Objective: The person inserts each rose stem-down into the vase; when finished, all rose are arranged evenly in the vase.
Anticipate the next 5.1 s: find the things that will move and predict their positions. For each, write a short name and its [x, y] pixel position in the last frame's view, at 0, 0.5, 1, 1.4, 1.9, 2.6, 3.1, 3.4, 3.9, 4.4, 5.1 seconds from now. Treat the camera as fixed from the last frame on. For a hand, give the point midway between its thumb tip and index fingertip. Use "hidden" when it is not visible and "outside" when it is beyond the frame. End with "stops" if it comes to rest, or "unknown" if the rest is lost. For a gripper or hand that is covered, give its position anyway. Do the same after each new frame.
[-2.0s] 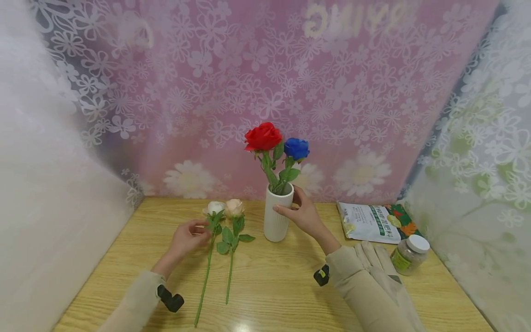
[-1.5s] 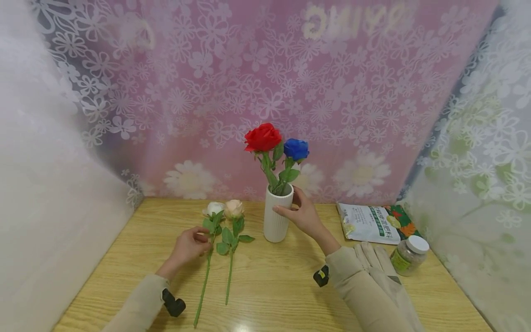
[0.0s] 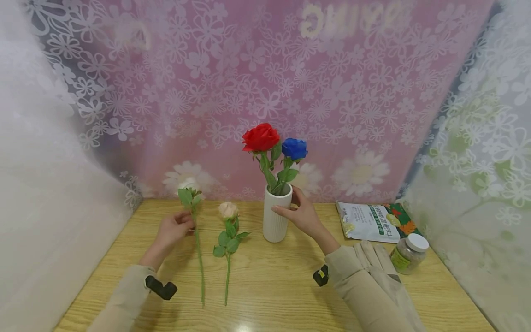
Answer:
white rose: [190, 199] [188, 182] [172, 171] [166, 153] [164, 141] [180, 139] [181, 140] [176, 139] [190, 129] [224, 142] [242, 144]
left hand: [199, 217] [201, 203] [200, 187] [200, 169] [204, 152] [219, 153] [222, 151] [217, 149] [230, 148] [255, 165] [268, 171]

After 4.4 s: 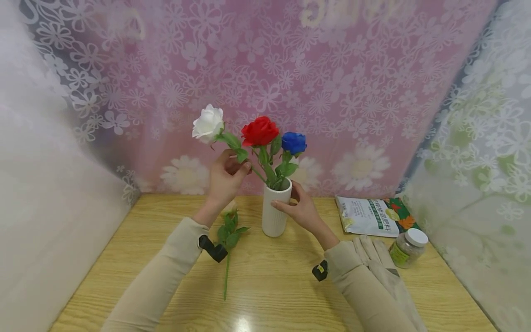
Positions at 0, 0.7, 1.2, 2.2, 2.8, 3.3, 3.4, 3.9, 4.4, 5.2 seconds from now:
white rose: [222, 136] [241, 139] [242, 142] [243, 144] [249, 153] stops
left hand: [253, 160] [268, 166] [270, 172] [267, 168] [271, 179] [274, 180] [272, 182] [247, 196] [235, 218] [237, 238]

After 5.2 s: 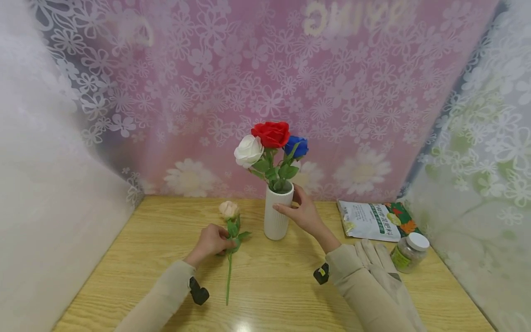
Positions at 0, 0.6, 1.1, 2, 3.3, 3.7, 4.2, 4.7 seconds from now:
peach rose: [232, 228] [234, 220] [223, 194] [188, 151] [187, 147] [199, 148] [215, 151] [232, 155]
left hand: [239, 240] [238, 236] [235, 211] [220, 163] [223, 151] [233, 157] [249, 162] [264, 171]

